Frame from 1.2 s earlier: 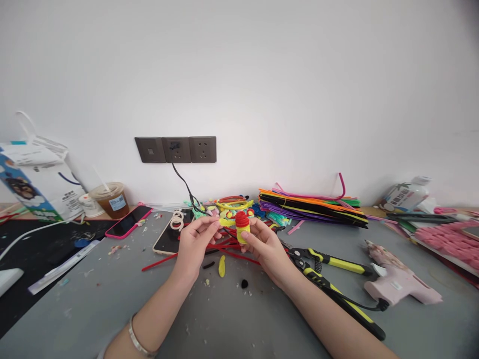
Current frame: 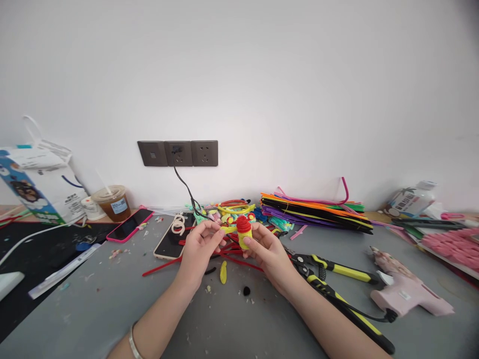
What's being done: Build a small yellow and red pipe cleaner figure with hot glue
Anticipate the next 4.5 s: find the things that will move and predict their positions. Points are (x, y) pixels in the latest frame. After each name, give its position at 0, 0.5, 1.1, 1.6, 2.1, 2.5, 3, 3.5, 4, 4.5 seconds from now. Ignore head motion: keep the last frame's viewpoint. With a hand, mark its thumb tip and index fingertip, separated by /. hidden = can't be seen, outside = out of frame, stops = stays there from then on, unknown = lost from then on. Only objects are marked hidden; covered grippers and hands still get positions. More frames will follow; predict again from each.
yellow and red pipe cleaner figure: (244, 231) (253, 225) (248, 227) (249, 226) (250, 228) (250, 230) (247, 230) (250, 225) (242, 232) (242, 232)
yellow pipe cleaner wing: (228, 229) (226, 227) (222, 225) (225, 229) (227, 230) (225, 234) (232, 240) (230, 231) stops
left hand: (227, 228)/(219, 232) (226, 227)/(217, 231) (221, 225)/(217, 229) (226, 229)/(220, 231) (230, 231)/(221, 236) (228, 236)/(219, 239) (237, 241)/(229, 242) (233, 234)/(227, 232) (228, 231)/(225, 228) (229, 231)/(224, 228)
right hand: (244, 236)/(246, 235) (256, 221)/(248, 228) (253, 225)/(244, 227) (254, 224)/(245, 228) (253, 225)/(247, 227) (252, 230)/(248, 227) (249, 232)/(247, 229) (253, 229)/(253, 224) (241, 238)/(246, 235) (242, 239)/(247, 235)

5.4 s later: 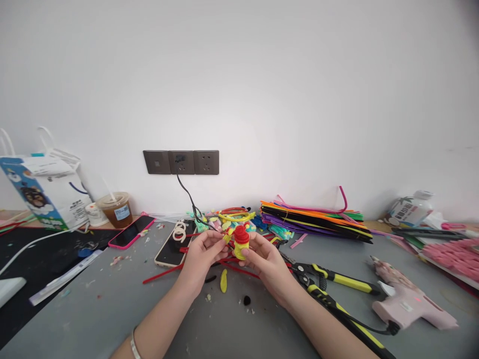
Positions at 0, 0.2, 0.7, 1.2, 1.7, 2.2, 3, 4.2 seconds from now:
yellow and red pipe cleaner figure: (241, 241) (237, 244) (235, 242) (234, 242) (224, 232) (227, 231) (231, 233) (238, 238)
yellow pipe cleaner wing: (228, 238) hidden hidden hidden (251, 237) (253, 232) (251, 229) (250, 236)
left hand: (230, 238)/(223, 239) (235, 242)/(229, 243) (240, 249)/(237, 241) (244, 251)/(240, 240) (230, 240)/(225, 230) (231, 236)/(229, 230) (236, 240)/(236, 233) (241, 246)/(242, 239)
right hand: (240, 247)/(241, 243) (239, 249)/(237, 244) (240, 246)/(236, 240) (241, 247)/(235, 241) (252, 236)/(257, 239) (252, 235)/(251, 231) (254, 232)/(249, 240) (251, 236)/(251, 242)

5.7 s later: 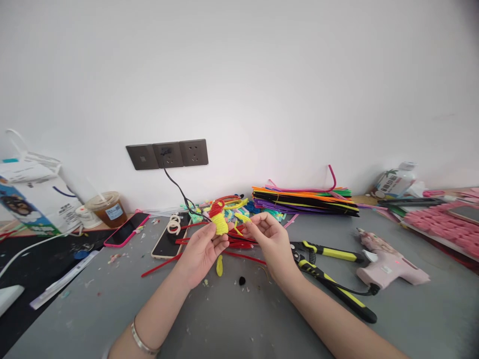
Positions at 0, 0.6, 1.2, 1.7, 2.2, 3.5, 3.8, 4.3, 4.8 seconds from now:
yellow and red pipe cleaner figure: (219, 218) (228, 231) (234, 236) (233, 235) (236, 248) (232, 232) (232, 232) (231, 232) (235, 246)
yellow pipe cleaner wing: (242, 217) (248, 223) (248, 229) (249, 222) (244, 230) hidden hidden (244, 224) (239, 232)
left hand: (218, 222)/(226, 222) (227, 234)/(239, 235) (235, 242)/(241, 237) (236, 242)/(241, 235) (234, 251)/(232, 238) (234, 240)/(234, 229) (234, 239)/(234, 228) (234, 242)/(231, 230) (233, 247)/(234, 236)
right hand: (246, 220)/(251, 223) (252, 228)/(262, 237) (247, 229)/(261, 239) (250, 223)/(264, 234) (249, 229)/(250, 231) (241, 227)/(247, 233) (241, 227)/(245, 233) (246, 224)/(248, 222) (247, 230)/(247, 234)

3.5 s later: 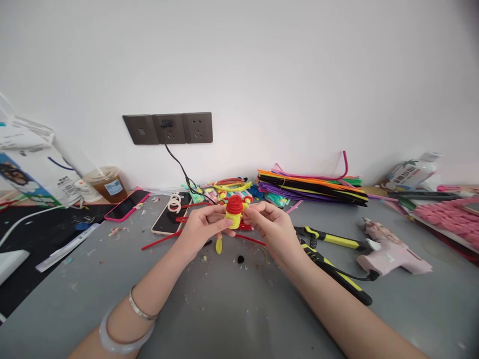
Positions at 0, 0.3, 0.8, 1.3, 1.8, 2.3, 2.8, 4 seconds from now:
yellow and red pipe cleaner figure: (234, 212) (234, 212) (233, 212) (237, 225) (236, 224) (236, 224) (235, 218) (232, 210)
yellow pipe cleaner wing: hidden hidden (248, 204) (242, 212) (242, 214) (243, 214) (249, 209) (246, 207)
right hand: (245, 207)/(249, 214) (244, 207)/(248, 214) (250, 205)/(252, 203) (251, 211)/(251, 214) (251, 213)/(250, 216) (249, 214)/(250, 215) (249, 212)/(246, 214) (246, 209)/(245, 208)

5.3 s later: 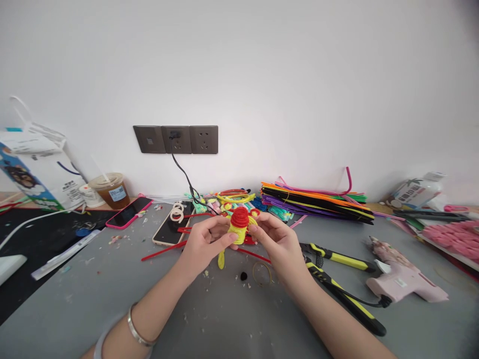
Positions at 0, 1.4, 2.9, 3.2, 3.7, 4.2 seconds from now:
yellow and red pipe cleaner figure: (239, 225) (248, 214) (221, 208) (215, 206) (241, 228) (249, 234)
yellow pipe cleaner wing: (251, 220) (260, 211) (231, 201) (225, 197) (254, 219) (246, 221)
left hand: (239, 235)/(237, 227) (164, 192)/(158, 197) (221, 213)/(224, 208) (216, 210)/(220, 204) (241, 234)/(245, 223) (238, 237)/(240, 231)
right hand: (250, 224)/(249, 220) (248, 219)/(246, 220) (250, 218)/(250, 231) (281, 206)/(283, 213) (254, 222)/(250, 214) (239, 234)/(243, 225)

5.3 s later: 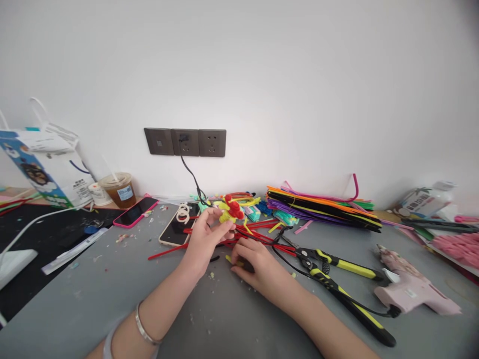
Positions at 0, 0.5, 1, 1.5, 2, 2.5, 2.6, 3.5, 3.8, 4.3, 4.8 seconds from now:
yellow and red pipe cleaner figure: (231, 211) (226, 212) (239, 222) (240, 223) (242, 224) (243, 225) (243, 226) (243, 226) (244, 226) (244, 229) (245, 231)
yellow pipe cleaner wing: (222, 206) (218, 212) (230, 219) (232, 220) (233, 222) (233, 223) (233, 223) (233, 224) (235, 225) (235, 229) (236, 230)
yellow pipe cleaner wing: (229, 259) (239, 238) (256, 226) stops
left hand: (236, 220)/(224, 217) (235, 220)/(226, 212) (248, 232)/(243, 224) (249, 234)/(245, 224) (251, 235)/(246, 226) (250, 237)/(245, 226) (250, 237)/(245, 225) (250, 237)/(246, 225) (253, 239)/(246, 228) stops
right hand: (237, 267)/(234, 269) (240, 239)/(238, 236) (256, 227)/(258, 232) (255, 231)/(258, 234) (253, 230)/(258, 236) (253, 230)/(259, 237) (254, 230)/(259, 236) (255, 228)/(258, 235) (256, 227)/(260, 235) (254, 230)/(261, 238) (255, 229)/(262, 238)

